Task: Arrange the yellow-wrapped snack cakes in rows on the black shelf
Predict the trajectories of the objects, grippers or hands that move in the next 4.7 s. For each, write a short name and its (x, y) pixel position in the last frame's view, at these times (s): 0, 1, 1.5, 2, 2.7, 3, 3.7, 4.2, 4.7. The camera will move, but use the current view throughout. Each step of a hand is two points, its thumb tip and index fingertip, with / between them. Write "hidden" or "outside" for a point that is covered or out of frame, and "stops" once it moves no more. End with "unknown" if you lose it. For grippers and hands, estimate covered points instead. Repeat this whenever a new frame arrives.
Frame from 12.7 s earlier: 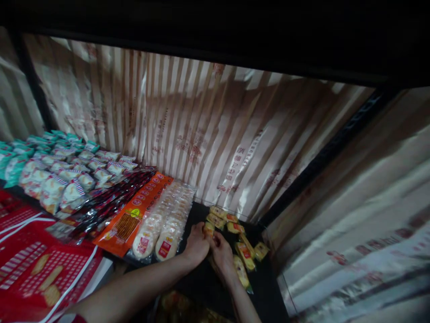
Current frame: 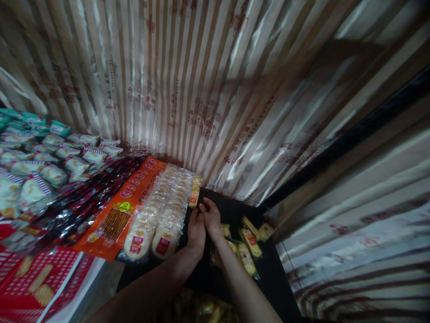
yellow-wrapped snack cake: (225, 231) (225, 235) (215, 230) (220, 251) (215, 251) (215, 249) (197, 211) (195, 205) (193, 205)
left hand: (202, 217)/(201, 209) (214, 244)/(220, 229) (206, 235)/(210, 226) (211, 246)/(218, 241) (202, 240)/(207, 251) (203, 243)/(207, 250) (198, 229)/(196, 218) (199, 220)/(195, 210) (197, 220)/(197, 211)
right hand: (202, 204)/(203, 199) (234, 296)/(222, 281) (234, 292)/(223, 276) (231, 269)/(226, 248) (220, 261)/(224, 242) (221, 252)/(223, 238) (201, 212)/(203, 205) (198, 205)/(200, 197) (198, 207)/(200, 198)

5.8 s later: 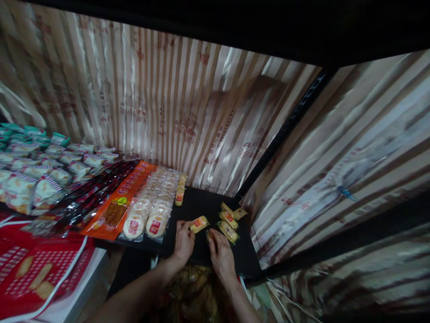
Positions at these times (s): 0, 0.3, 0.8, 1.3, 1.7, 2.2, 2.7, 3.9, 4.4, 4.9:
yellow-wrapped snack cake: (198, 224) (196, 224) (184, 213) (179, 203) stops
yellow-wrapped snack cake: (218, 238) (218, 238) (218, 238) (218, 238) (218, 238) (218, 238) (217, 240) (185, 220) (178, 209) (178, 208)
left hand: (189, 233)/(195, 224) (187, 235)/(192, 227) (182, 237)/(182, 221) (181, 229)/(182, 213) (181, 225)/(180, 209) (180, 229)/(183, 215) (208, 245)/(212, 232) (182, 253)/(187, 234) (180, 237)/(182, 219) (181, 232)/(181, 215)
right hand: (211, 238)/(208, 230) (199, 226)/(202, 220) (185, 216)/(187, 210) (182, 205)/(182, 199) (181, 204)/(184, 197) (188, 210)/(187, 203) (223, 250)/(222, 241) (189, 221)/(194, 210) (182, 207)/(185, 197) (180, 209)/(183, 200)

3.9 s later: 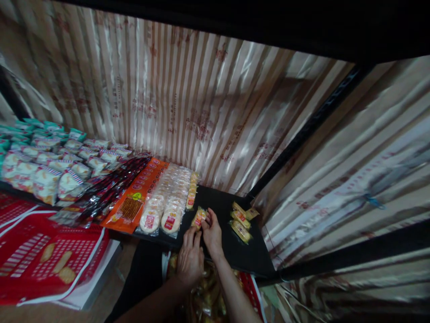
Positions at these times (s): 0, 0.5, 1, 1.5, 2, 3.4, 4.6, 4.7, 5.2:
yellow-wrapped snack cake: (199, 218) (191, 207) stops
yellow-wrapped snack cake: (241, 231) (241, 231) (241, 231) (241, 231) (237, 232) (207, 240) (189, 212) stops
left hand: (198, 250)/(202, 233) (195, 234)/(196, 217) (195, 229)/(195, 214) (193, 231)/(195, 218) (195, 235)/(200, 227) (204, 245)/(201, 244) (192, 240)/(197, 224) (192, 238)/(196, 224) (190, 240)/(198, 237)
right hand: (204, 219)/(208, 209) (196, 206)/(198, 196) (194, 207)/(196, 199) (204, 215)/(201, 208) (243, 239)/(243, 233) (213, 241)/(214, 236) (193, 213)/(197, 204) (193, 214)/(194, 207) (234, 220)/(236, 213)

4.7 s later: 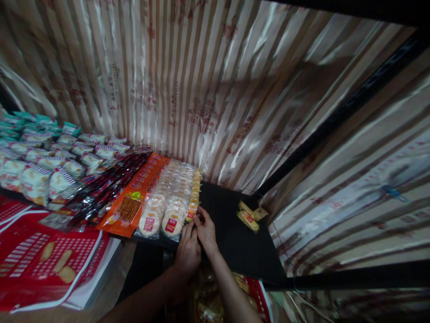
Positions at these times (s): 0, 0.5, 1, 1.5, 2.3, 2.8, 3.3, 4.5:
yellow-wrapped snack cake: (248, 221) (246, 220) (222, 236) (205, 255) (202, 234) (191, 222) stops
yellow-wrapped snack cake: (246, 210) (246, 210) (246, 210) (246, 210) (246, 210) (246, 210) (246, 210) (228, 243)
left hand: (196, 242)/(200, 226) (194, 244)/(202, 241) (197, 246)/(203, 246) (201, 256)/(199, 244) (194, 259)/(198, 241) (191, 248)/(195, 232) (198, 261)/(205, 248) (218, 267)/(227, 256)
right hand: (196, 215)/(197, 207) (241, 222)/(243, 214) (227, 247)/(226, 240) (206, 275)/(211, 256) (204, 239)/(205, 233) (195, 225)/(196, 218) (228, 225)/(227, 216) (236, 243)/(231, 237)

